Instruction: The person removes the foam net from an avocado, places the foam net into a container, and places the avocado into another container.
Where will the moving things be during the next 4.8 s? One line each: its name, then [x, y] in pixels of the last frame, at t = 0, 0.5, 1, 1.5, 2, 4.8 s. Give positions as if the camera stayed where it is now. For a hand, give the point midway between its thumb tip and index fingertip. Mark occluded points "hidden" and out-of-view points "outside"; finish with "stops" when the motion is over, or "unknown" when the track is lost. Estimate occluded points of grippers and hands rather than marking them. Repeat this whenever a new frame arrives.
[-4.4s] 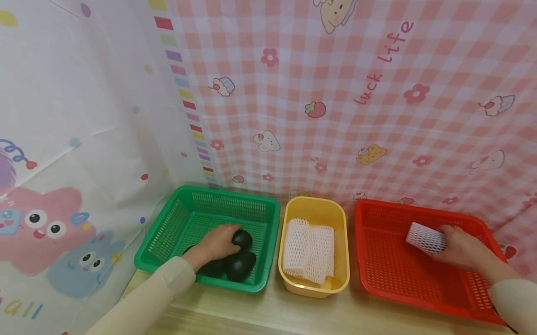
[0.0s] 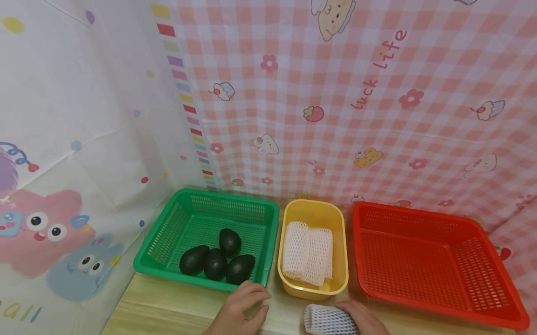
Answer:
dark avocado: [337, 323] [326, 325] [324, 325] [324, 324] [317, 323] [270, 299]
white foam net: [331, 321] [320, 323] [318, 323] [322, 323] [324, 322] hidden
left hand: [269, 295] [283, 310] [289, 311] [298, 309] [301, 309] [275, 292]
right hand: [329, 316] [319, 318] [315, 318] [322, 318] [325, 317] unknown

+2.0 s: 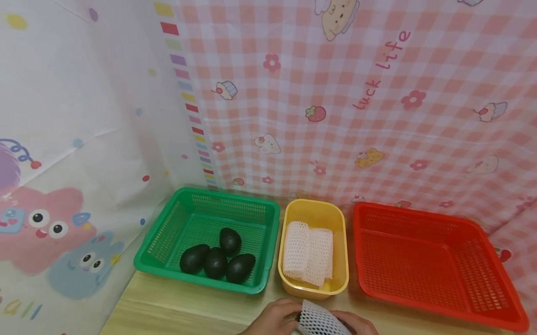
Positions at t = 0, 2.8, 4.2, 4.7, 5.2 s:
dark avocado: [317, 323] [270, 298] [224, 232] [221, 227] [217, 224]
white foam net: [324, 322] hidden [334, 247] [324, 253] [324, 259]
left hand: [301, 308] [276, 292] [229, 228] [226, 223] [221, 220]

